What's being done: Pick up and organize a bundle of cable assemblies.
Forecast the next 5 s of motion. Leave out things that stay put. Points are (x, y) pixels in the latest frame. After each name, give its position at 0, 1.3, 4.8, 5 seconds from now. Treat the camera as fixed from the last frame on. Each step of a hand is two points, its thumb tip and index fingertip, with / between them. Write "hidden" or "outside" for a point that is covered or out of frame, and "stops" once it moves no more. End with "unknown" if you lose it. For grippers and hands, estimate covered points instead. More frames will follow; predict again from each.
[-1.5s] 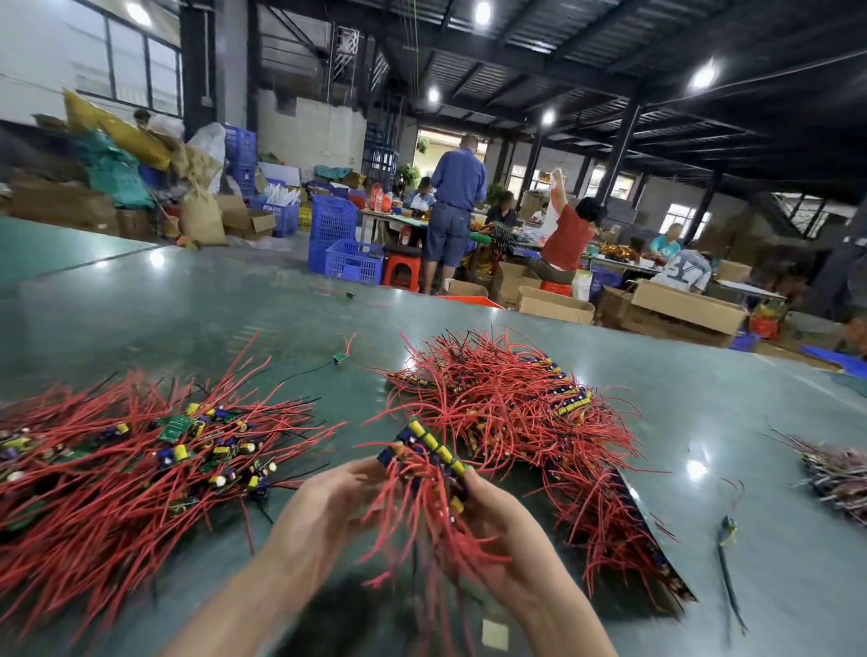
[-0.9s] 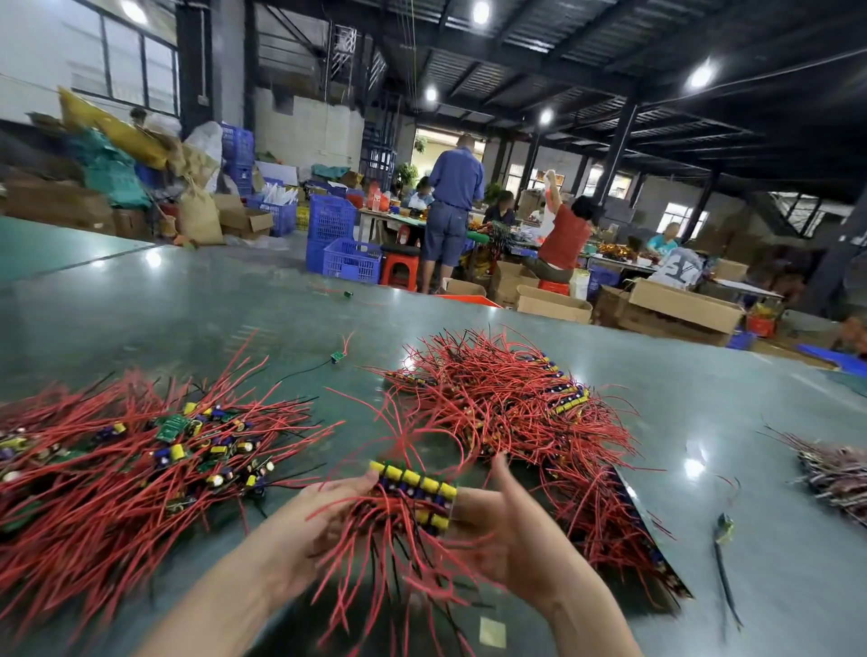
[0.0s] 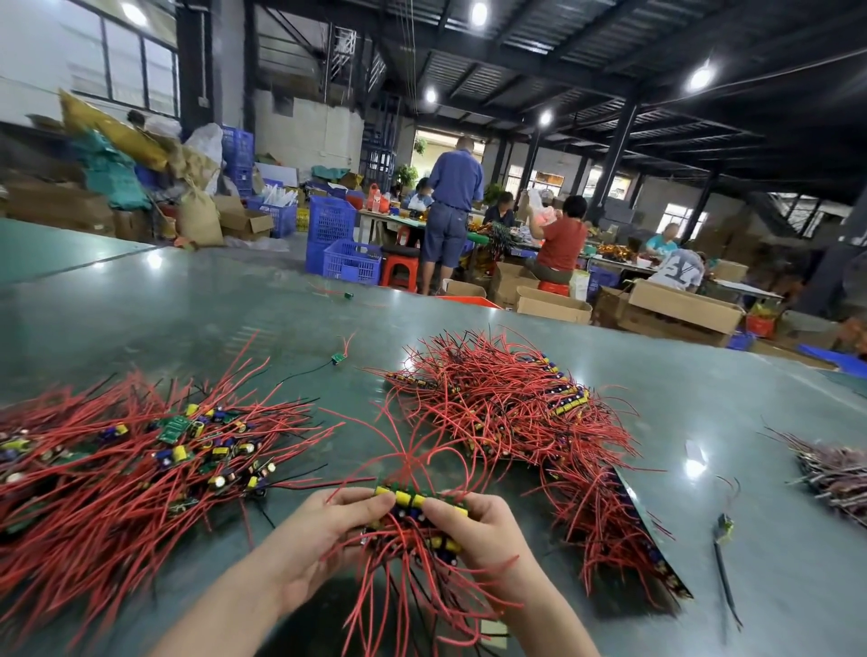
large circuit board strip with red wires: (442, 520) (493, 488) (539, 511) (539, 511)
small circuit board strip with red wires: (402, 507) (390, 490) (419, 512) (420, 515)
small driver board with red and black wires: (383, 493) (374, 475) (392, 503) (391, 504)
left hand: (397, 517)/(394, 504) (380, 496)/(386, 479) (401, 516)/(412, 514) (398, 519)/(412, 518)
right hand: (413, 510)/(409, 520) (484, 462)/(480, 461) unknown

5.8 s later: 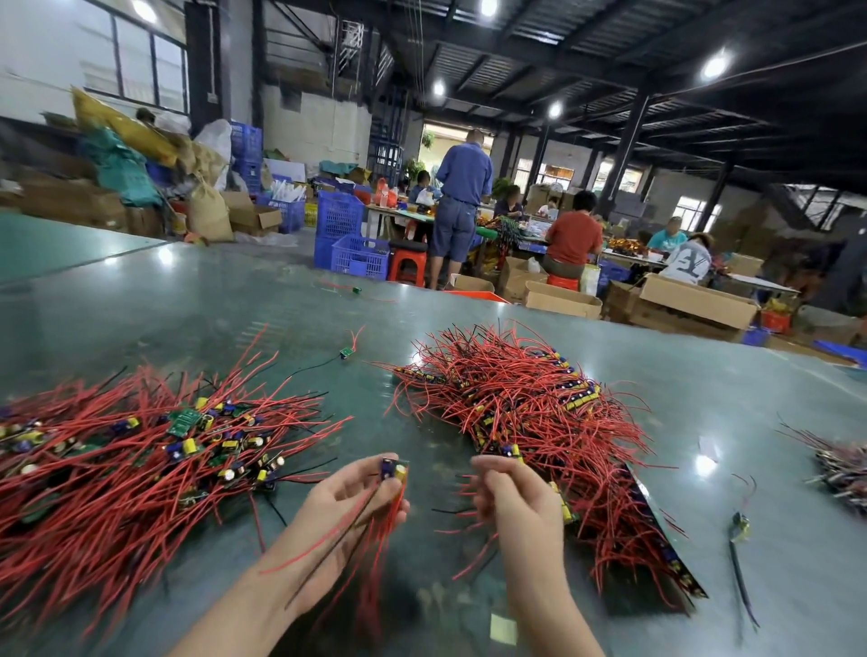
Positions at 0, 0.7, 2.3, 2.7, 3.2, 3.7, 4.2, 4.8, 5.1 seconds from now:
small driver board with red and black wires: (393, 470) (427, 493) (427, 502) (472, 465) (422, 490) (426, 514) (418, 506) (425, 505) (419, 512)
small driver board with red and black wires: hidden (419, 514) (411, 513) (405, 522) (420, 534) stops
left hand: (400, 490)/(405, 473) (426, 535)/(417, 506) (434, 524)/(425, 510) (383, 525)/(415, 497) (426, 520)/(431, 504) (428, 549)/(436, 537) (427, 509)/(416, 531) (430, 489)/(421, 529) (435, 500)/(417, 543)
right hand: (486, 479)/(467, 465) (423, 504)/(423, 490) (422, 507)/(413, 512) (467, 469)/(459, 468) (421, 497)/(423, 452) (432, 493)/(414, 498) (434, 495)/(427, 480) (444, 483)/(444, 476) (461, 481)/(460, 471)

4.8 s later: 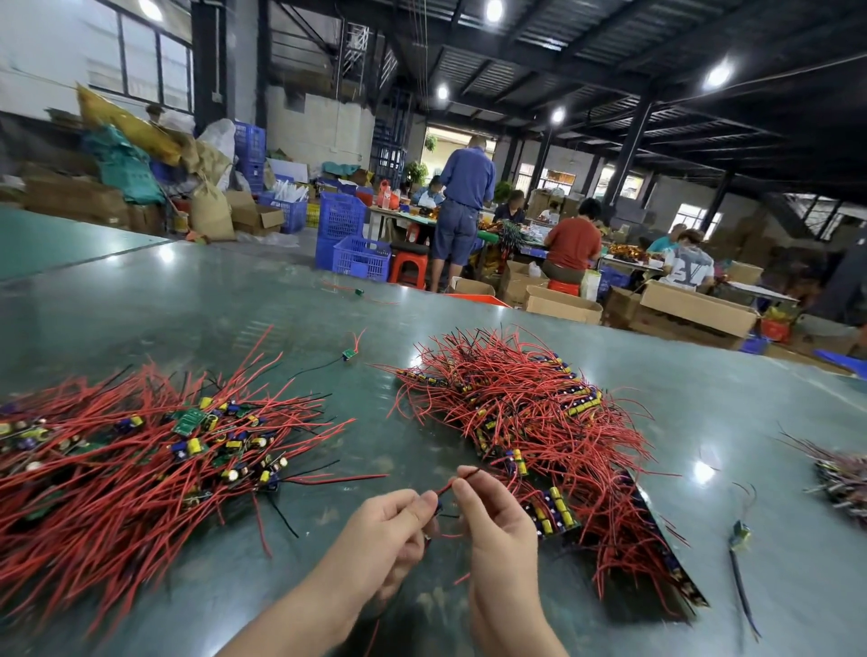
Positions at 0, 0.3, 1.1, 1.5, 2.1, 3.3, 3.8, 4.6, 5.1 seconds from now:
small driver board with red and black wires: (428, 508) (422, 515) (414, 507) (411, 507) (402, 504) (434, 500) (463, 477) (489, 466) (473, 472)
left hand: (434, 493)/(424, 532) (438, 503)/(420, 546) (433, 501)/(403, 524) (434, 503)/(409, 516) (419, 502)/(397, 504) (407, 510)/(406, 522) (401, 493)/(405, 523) (355, 480)/(368, 484) (349, 478)/(351, 428)
right hand: (447, 486)/(447, 479) (464, 485)/(463, 474) (494, 465)/(490, 459) (515, 462)/(510, 452) (523, 459)/(512, 454) (435, 501)/(433, 492) (466, 473)/(462, 470) (494, 464)/(492, 458) (475, 472)/(476, 467)

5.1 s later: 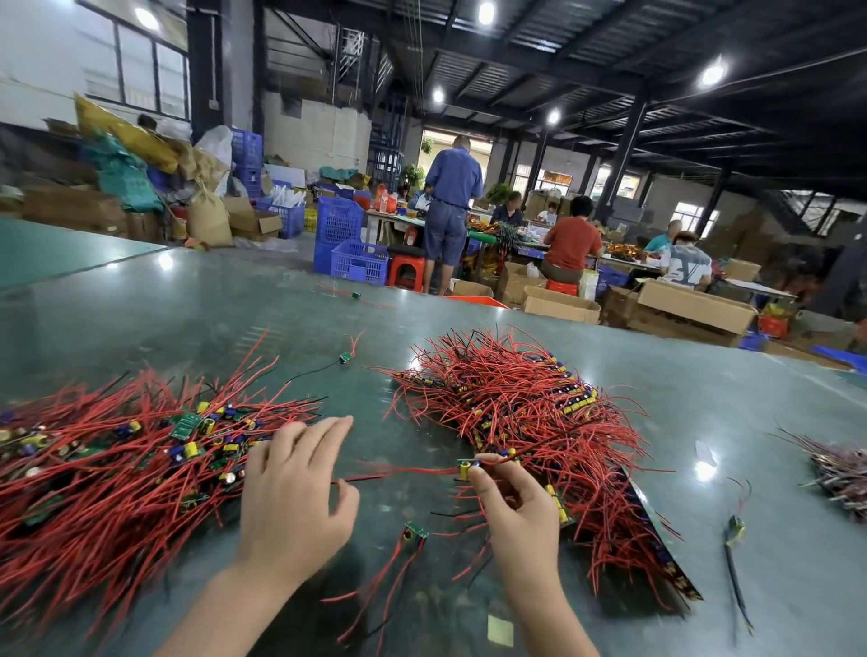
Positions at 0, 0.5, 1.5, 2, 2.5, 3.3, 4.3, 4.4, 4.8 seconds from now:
small driver board with red and black wires: (467, 470) (400, 472) hidden hidden hidden hidden hidden hidden hidden
small driver board with red and black wires: (415, 535) (415, 535) (423, 492) (417, 494) (418, 517) (405, 511) (372, 476) stops
left hand: (345, 478)/(347, 429) (400, 473)/(388, 458) (389, 504)/(400, 490) (407, 507)/(422, 492) (415, 541)/(425, 517) (443, 513)/(395, 523) (399, 473)/(355, 498) stops
right hand: (470, 470)/(470, 465) (435, 478)/(423, 470) (413, 509)/(410, 476) (417, 500)/(407, 480) (431, 489)/(422, 486) (432, 486)/(420, 486) (473, 465)/(463, 465) (481, 461)/(473, 456) (500, 456)/(495, 452)

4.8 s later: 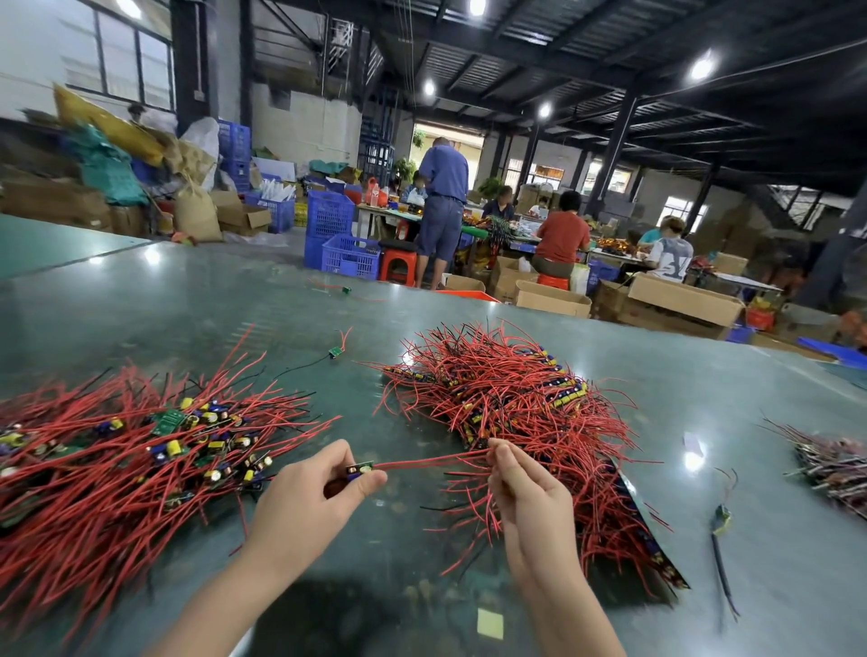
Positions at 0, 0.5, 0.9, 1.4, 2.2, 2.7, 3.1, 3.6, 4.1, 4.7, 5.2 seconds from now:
small driver board with red and black wires: (358, 471) (348, 428) (351, 448) (414, 494) (413, 518) (411, 528) (396, 519) (375, 517) (375, 524) (379, 515) (349, 498)
left hand: (384, 468)/(340, 489) (339, 429)/(376, 437) (364, 467)/(364, 438) (433, 529)/(420, 466) (418, 499)/(442, 533) (418, 496)/(428, 538) (422, 491)/(403, 546) (408, 503)/(381, 541) (409, 506)/(383, 547) (409, 496)/(379, 530) (385, 489)/(353, 517)
right hand: (489, 451)/(483, 446) (477, 451)/(461, 438) (501, 462)/(509, 435) (432, 479)/(418, 481) (422, 483)/(424, 485) (463, 461)/(464, 460) (494, 454)/(489, 449) (488, 448)/(485, 445) (481, 451)/(470, 435) (498, 454)/(502, 441) (486, 457)/(474, 445)

